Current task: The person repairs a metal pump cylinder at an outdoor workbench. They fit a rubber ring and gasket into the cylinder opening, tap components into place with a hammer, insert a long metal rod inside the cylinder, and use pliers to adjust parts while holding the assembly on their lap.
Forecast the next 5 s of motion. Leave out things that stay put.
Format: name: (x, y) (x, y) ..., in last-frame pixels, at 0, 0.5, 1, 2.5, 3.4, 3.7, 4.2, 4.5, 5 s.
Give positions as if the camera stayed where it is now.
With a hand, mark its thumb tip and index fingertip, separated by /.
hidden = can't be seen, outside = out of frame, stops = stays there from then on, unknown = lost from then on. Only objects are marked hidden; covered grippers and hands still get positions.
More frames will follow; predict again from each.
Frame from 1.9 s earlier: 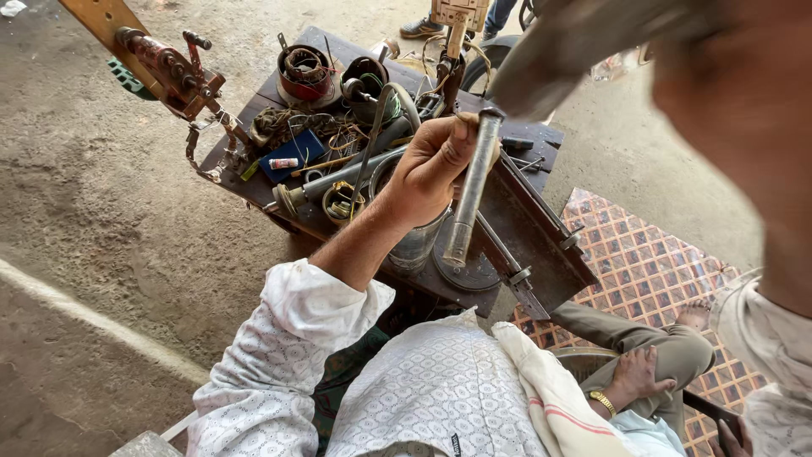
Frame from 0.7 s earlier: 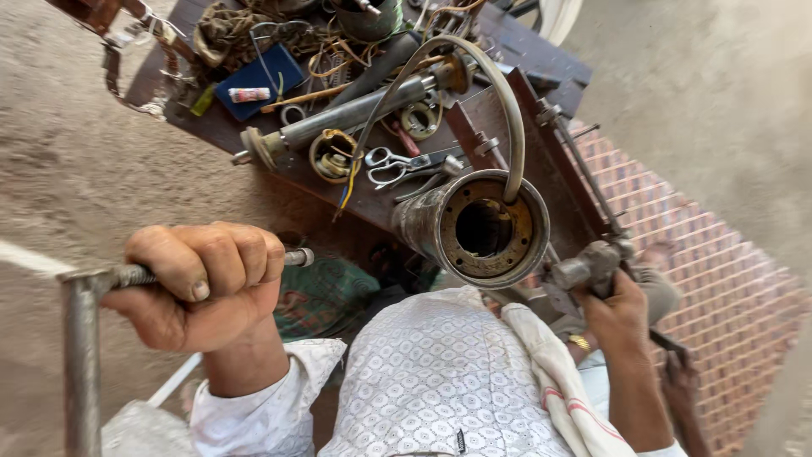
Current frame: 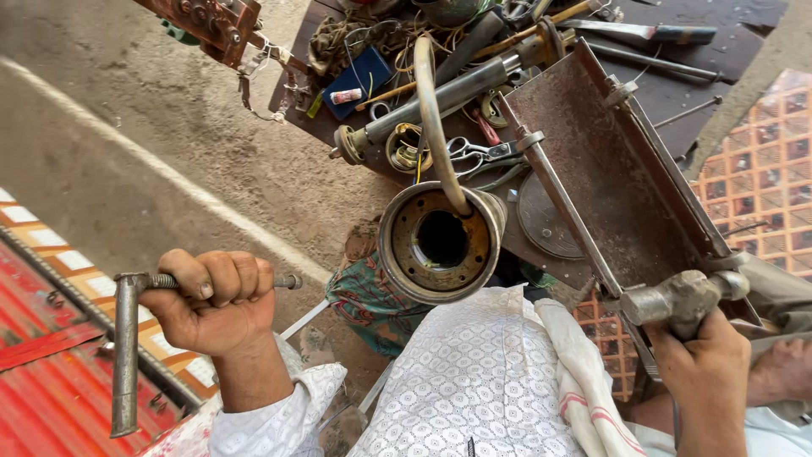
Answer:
L-shaped socket wrench: (142, 282) (153, 284) (163, 281) (668, 92) (610, 54) (490, 104) (322, 123) (440, 22) (557, 12)
ball-peen hammer: (683, 302) (669, 314) (673, 315) outside outside hidden (674, 176) (780, 119) outside
left hand: (137, 296)/(204, 293) (150, 300)/(216, 295) (157, 297)/(227, 294) (553, 28)/(594, 102) (526, 11)/(561, 103) (400, 60)/(464, 108) (233, 128)/(301, 127) (347, 20)/(430, 73) (421, 4)/(495, 58)
right hand: (652, 315)/(671, 308) (640, 329)/(659, 311) (639, 330)/(658, 306) outside outside outside (651, 205)/(686, 172) (731, 162)/(767, 123) (655, 14)/outside

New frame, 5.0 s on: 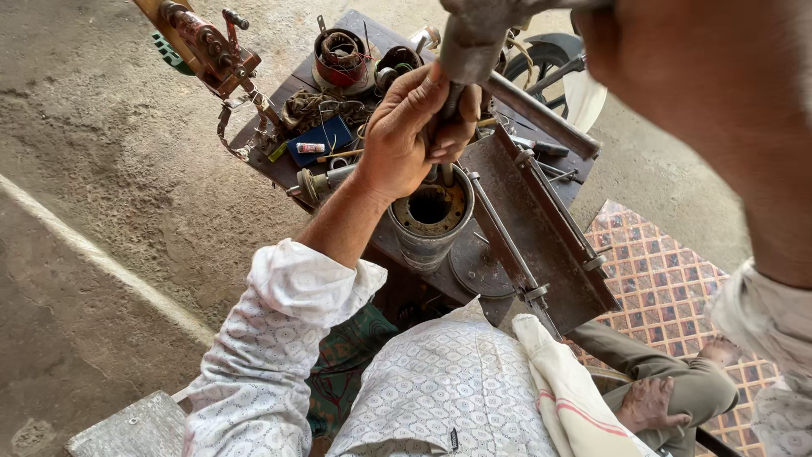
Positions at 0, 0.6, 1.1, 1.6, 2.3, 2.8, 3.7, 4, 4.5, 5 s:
L-shaped socket wrench: (507, 94) (512, 100) (499, 111) (498, 148) (213, 196) (229, 236) hidden hidden hidden hidden
ball-peen hammer: (495, 19) (524, 16) (525, 7) (548, 27) (558, 251) (536, 241) (567, 265) (567, 266) (553, 250) (539, 239)
metal pump cylinder with cable: (429, 218) (429, 218) (429, 218) (429, 218) (429, 218) (429, 218) (429, 218) (429, 218) (445, 212) (453, 215)
left hand: (432, 74)/(468, 117) (434, 73)/(465, 124) (436, 89)/(468, 134) (430, 124)/(467, 159) (147, 222)/(206, 215) (209, 243)/(243, 245) (439, 187)/(437, 175) (380, 178)/(387, 163) (433, 232)/(440, 207) (455, 211)/(460, 166)
right hand: (562, 92)/(565, 51) (581, 87)/(579, 49) (584, 86)/(577, 51) (581, 87)/(572, 59) (553, 264)/(572, 240) (534, 267)/(545, 243) (539, 328)/(556, 316) (577, 330)/(601, 327) (562, 293)/(580, 275) (543, 281)/(559, 263)

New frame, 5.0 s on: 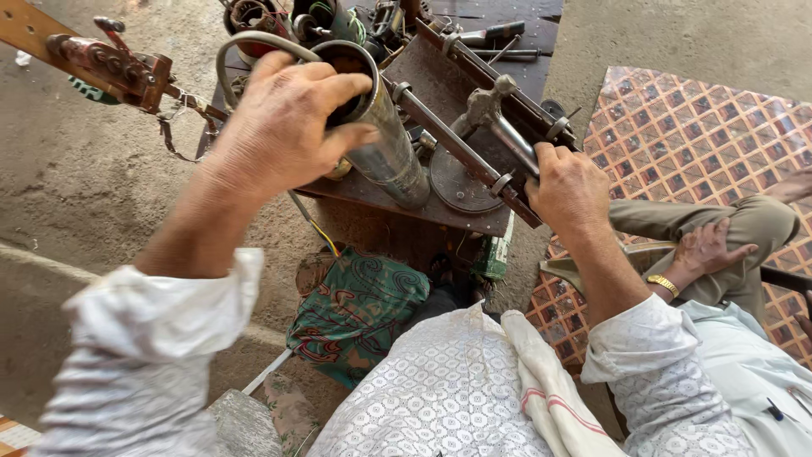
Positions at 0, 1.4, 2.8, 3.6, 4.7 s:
ball-peen hammer: (510, 133) (436, 197) (436, 202) (420, 185) (425, 187)
left hand: (381, 135)/(365, 84) (355, 158)/(354, 90) (364, 138)/(357, 78) (342, 153)/(331, 93) (341, 138)/(352, 73)
right hand: (530, 175)/(540, 150) (389, 231)/(390, 226) (393, 226)/(394, 225) (386, 205)/(387, 203) (378, 204)/(377, 202)

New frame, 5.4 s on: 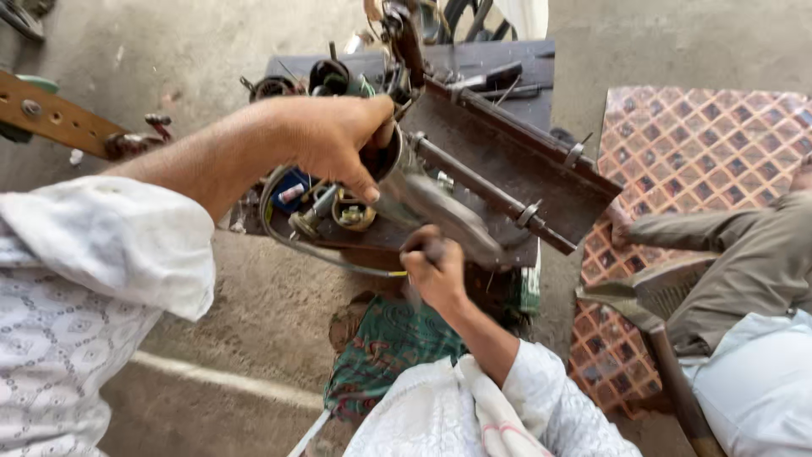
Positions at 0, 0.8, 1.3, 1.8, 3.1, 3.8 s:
ball-peen hammer: (441, 228) (543, 239) (614, 264) (599, 246) (535, 154) (524, 163)
chair with green cloth seat: (383, 353) (383, 353) (383, 353) (383, 353) (371, 391) (375, 380)
left hand: (371, 199)/(373, 136) (376, 186)/(387, 139) (385, 177)/(376, 144) (392, 188)/(372, 151) outside outside
right hand: (411, 253)/(411, 251) (510, 273)/(515, 260) (608, 297)/(625, 276) (606, 280)/(614, 251) (558, 178)/(566, 164) (526, 210)/(539, 188)

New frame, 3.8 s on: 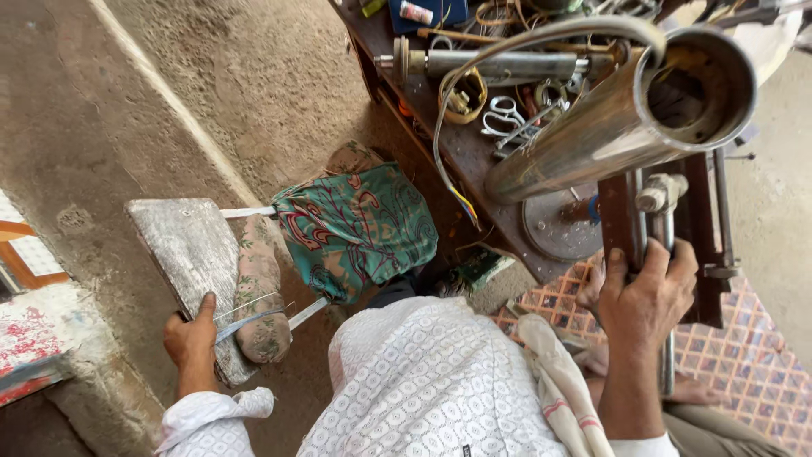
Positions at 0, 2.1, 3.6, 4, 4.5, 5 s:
ball-peen hammer: (662, 222) (673, 243) (632, 263) (650, 290) (670, 224) (665, 235)
chair with green cloth seat: (336, 239) (285, 153) stops
right hand: (616, 255)/(647, 250) (615, 253)/(671, 255) (600, 277)/(639, 288) (621, 279)/(654, 290) (656, 282)/(686, 279) (659, 274)/(684, 273)

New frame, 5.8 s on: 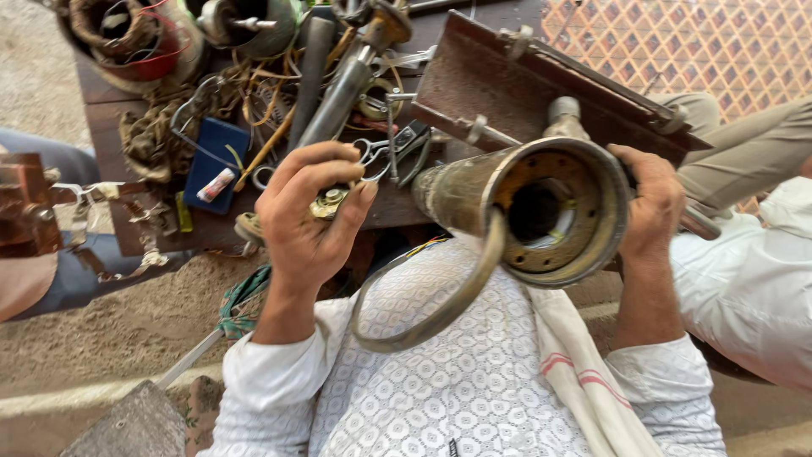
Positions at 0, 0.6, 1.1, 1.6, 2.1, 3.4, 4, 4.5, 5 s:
ball-peen hammer: (567, 124) (563, 113) (571, 105) (567, 108) (600, 160) (592, 156) (585, 154) (580, 161) (570, 172)
red-handled screwdriver: (374, 126) (374, 126) (374, 126) (374, 126) hidden hidden (248, 69) (238, 130) (339, 91)
left hand: (367, 184)/(355, 171) (344, 137)/(339, 127) (395, 139)/(391, 124) (397, 111)/(381, 103) (382, 123)/(396, 108) (417, 123)/(417, 113) (227, 18)/outside outside outside
right hand: (605, 170)/(616, 153) (610, 170)/(617, 157) (626, 149)/(629, 152) (609, 152)/(614, 149) (588, 170)/(610, 153) (585, 178)/(611, 151) (581, 173)/(601, 146) (575, 184)/(598, 164) (574, 202)/(596, 178)

